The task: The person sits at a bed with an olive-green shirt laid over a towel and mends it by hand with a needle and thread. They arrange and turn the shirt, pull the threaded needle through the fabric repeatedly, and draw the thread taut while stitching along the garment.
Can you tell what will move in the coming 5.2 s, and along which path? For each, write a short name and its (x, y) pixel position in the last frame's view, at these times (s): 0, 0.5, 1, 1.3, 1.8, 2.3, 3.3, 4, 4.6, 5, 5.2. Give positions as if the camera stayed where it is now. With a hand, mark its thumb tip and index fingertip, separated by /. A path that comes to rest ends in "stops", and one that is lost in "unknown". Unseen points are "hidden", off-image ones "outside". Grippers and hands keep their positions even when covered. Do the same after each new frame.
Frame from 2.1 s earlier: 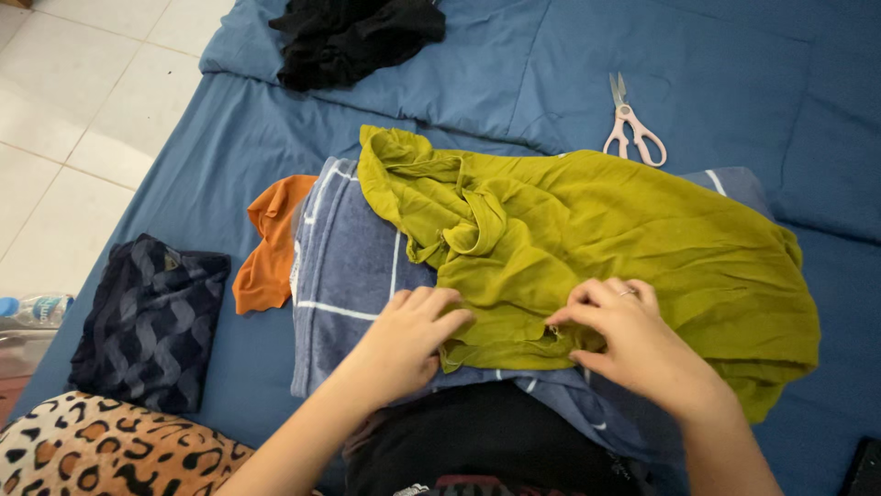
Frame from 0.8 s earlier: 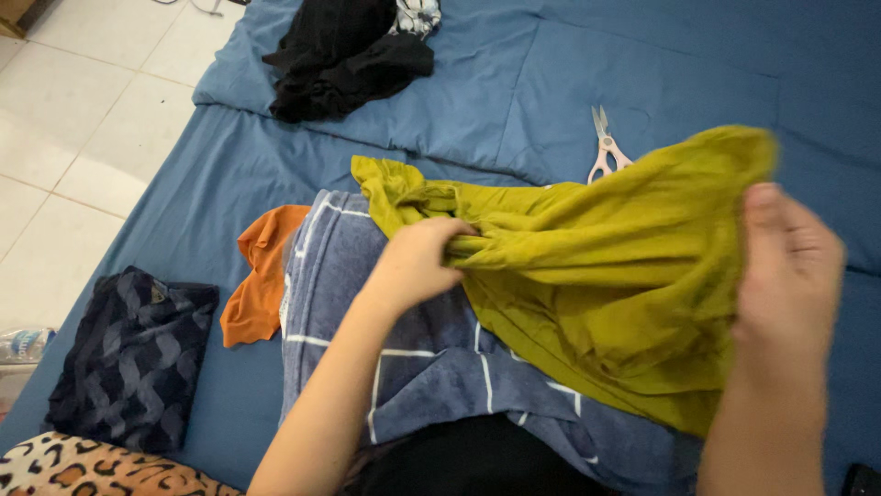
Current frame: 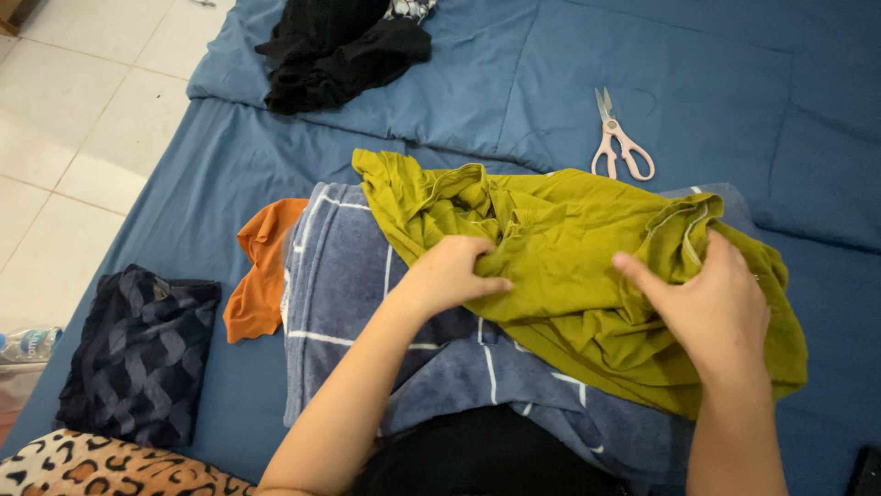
olive-green shirt: (585, 269) (593, 265) (617, 248) (619, 236) (594, 262) (605, 263) (601, 279) (609, 277) (624, 290) (620, 285) (617, 283)
left hand: (509, 287)/(488, 260) (489, 138)/(492, 146) (379, 157)/(385, 143) (339, 173)/(338, 180) (409, 124)/(436, 106) (411, 198)/(436, 146) (435, 206)/(410, 192) (458, 320)/(472, 298) (481, 331)/(493, 326) (463, 248)/(448, 239) (449, 223)/(452, 229)
right hand: (619, 264)/(694, 257) (671, 236)/(669, 215) (822, 178)/(839, 149) (875, 148)/(856, 134) (798, 161)/(826, 143) (509, 280)/(517, 270) (620, 204)/(623, 200) (638, 264)/(656, 248) (500, 317)/(500, 281) (518, 284)/(519, 278) (582, 244)/(582, 236)

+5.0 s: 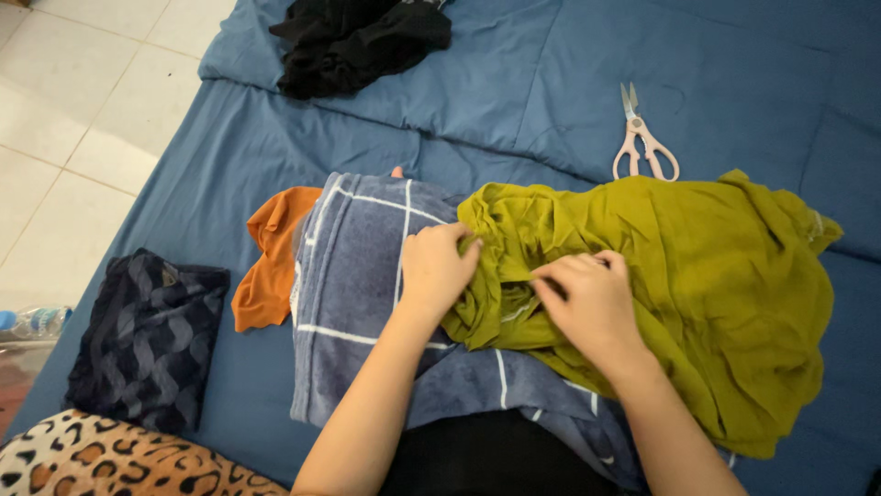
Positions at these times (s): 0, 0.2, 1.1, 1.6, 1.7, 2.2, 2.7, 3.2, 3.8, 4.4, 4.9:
olive-green shirt: (647, 287) (645, 286) (654, 281) (651, 285) (651, 284) (659, 284) (652, 283) (655, 281) (663, 278) (664, 275) (658, 272)
left hand: (481, 242)/(466, 232) (469, 216)/(471, 222) (532, 234)/(492, 176) (513, 259)/(513, 261) (514, 256)/(518, 260) (528, 264)/(531, 267) (580, 329)/(572, 321) (584, 276)/(581, 258) (600, 254)/(596, 266) (601, 244)/(592, 225) (608, 277)/(600, 273)
right hand: (538, 282)/(540, 275) (609, 243)/(609, 234) (626, 237)/(610, 241) (688, 215)/(663, 215) (685, 214)/(663, 211) (616, 248)/(630, 198) (684, 244)/(701, 199) (696, 251)/(696, 210) (703, 265)/(692, 211) (638, 272)/(655, 205) (673, 254)/(683, 196)

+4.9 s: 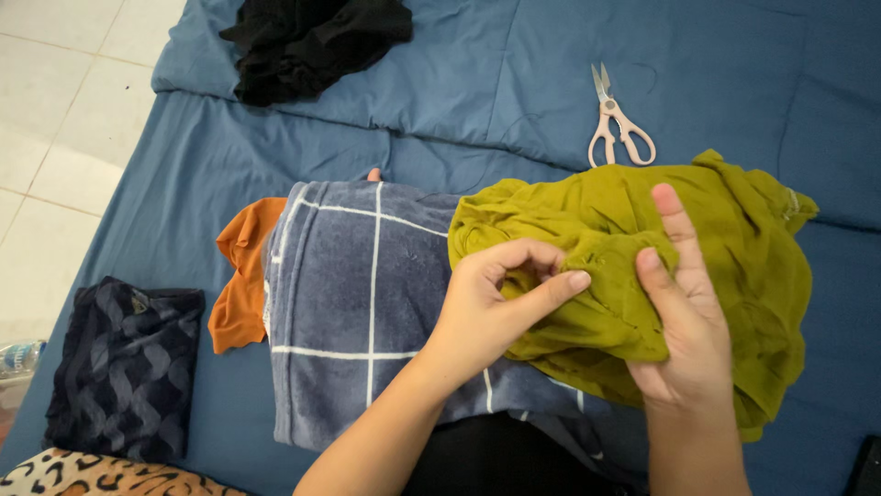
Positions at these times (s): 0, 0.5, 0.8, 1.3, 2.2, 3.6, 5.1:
left hand: (578, 285)/(571, 279) (552, 266)/(544, 236) (540, 292)/(559, 264) (493, 269)/(518, 261) (536, 310)/(534, 282) (530, 246)/(534, 264) (517, 296)/(517, 282)
right hand: (646, 255)/(654, 191) (629, 257)/(729, 188) (508, 330)/(543, 214) (557, 325)/(535, 254) (588, 259)/(555, 252) (554, 329)/(548, 288) (569, 295)/(560, 272)

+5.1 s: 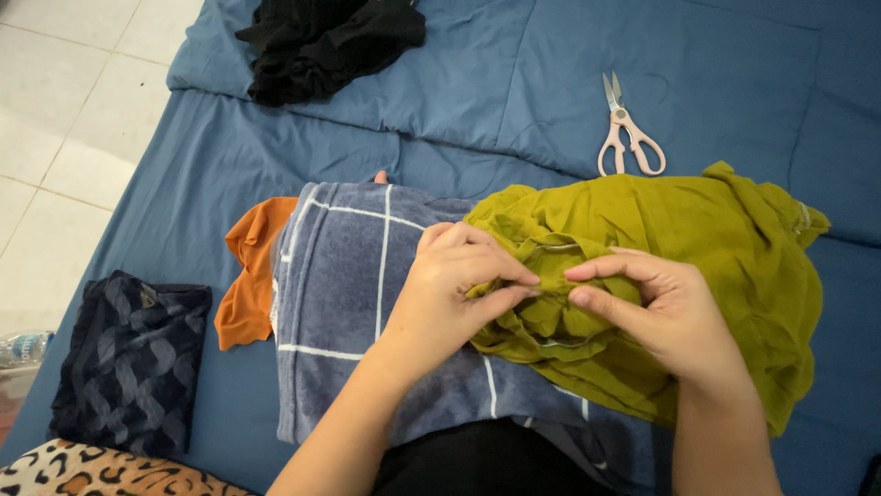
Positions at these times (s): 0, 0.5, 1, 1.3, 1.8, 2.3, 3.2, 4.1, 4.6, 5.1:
sewing needle with thread: hidden hidden hidden hidden hidden hidden hidden (546, 145) (581, 97) hidden
left hand: (528, 297)/(529, 283) (531, 306)/(520, 296) (540, 318)/(527, 297) (554, 304)/(548, 288) (541, 283)/(538, 274) (540, 279)/(539, 262) (523, 262)/(524, 264) (517, 255)/(522, 258) (512, 260)/(518, 261) (508, 267)/(515, 270)
right hand: (579, 297)/(570, 274) (577, 320)/(573, 285) (577, 304)/(576, 294) (575, 299)/(579, 292) (558, 292)/(555, 272) (552, 279)/(554, 273) (567, 67)/(565, 73) (552, 143)/(550, 139) (589, 89)/(586, 89) outside

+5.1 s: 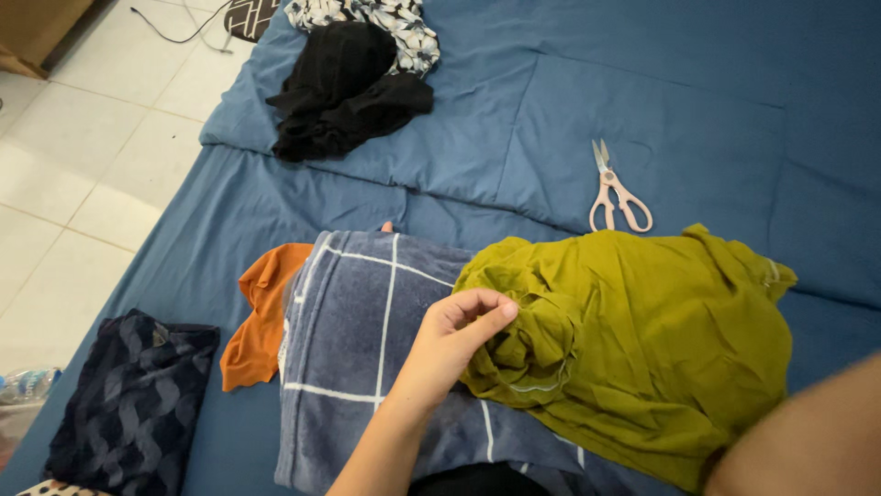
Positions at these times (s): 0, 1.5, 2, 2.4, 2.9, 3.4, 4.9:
sewing needle with thread: hidden (544, 335) (543, 330) (540, 327) stops
left hand: (509, 309)/(515, 312) (533, 339)/(535, 332) (527, 329)/(531, 325) (523, 328)/(529, 323) (520, 327)/(524, 323) (523, 324)/(516, 317) (530, 329)/(530, 321)
right hand: (866, 208)/(869, 199) (559, 349)/(555, 341) (558, 341)/(556, 331) (556, 340)/(553, 327) (554, 340)/(554, 325) (549, 332)/(553, 319) (562, 322)/(557, 322)

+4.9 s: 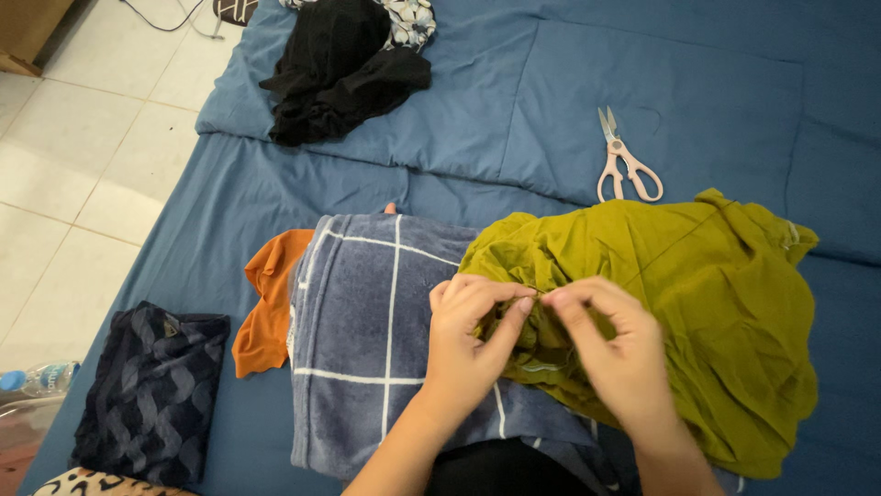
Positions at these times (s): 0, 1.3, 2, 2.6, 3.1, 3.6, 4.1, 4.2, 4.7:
olive-green shirt: (641, 314) (642, 333) (649, 328) (642, 318) (644, 310) stops
sewing needle with thread: (540, 295) (837, 185) (691, 240) (542, 297) (585, 276) (586, 300) (516, 319) (515, 318) (536, 323)
left hand: (528, 304)/(527, 296) (497, 305)/(495, 299) (502, 299)/(505, 298) (513, 297)/(524, 296) (501, 284)/(512, 282) (498, 281)/(508, 281) (505, 284)/(515, 286) (505, 284)/(515, 288) (498, 281)/(510, 281)
right hand: (561, 296)/(556, 296) (880, 157)/(859, 168) (856, 175)/(844, 182) (569, 309)/(563, 300) (602, 293)/(599, 279) (605, 312)/(604, 298) (544, 350)/(523, 327) (546, 349)/(524, 327) (561, 334)/(545, 324)

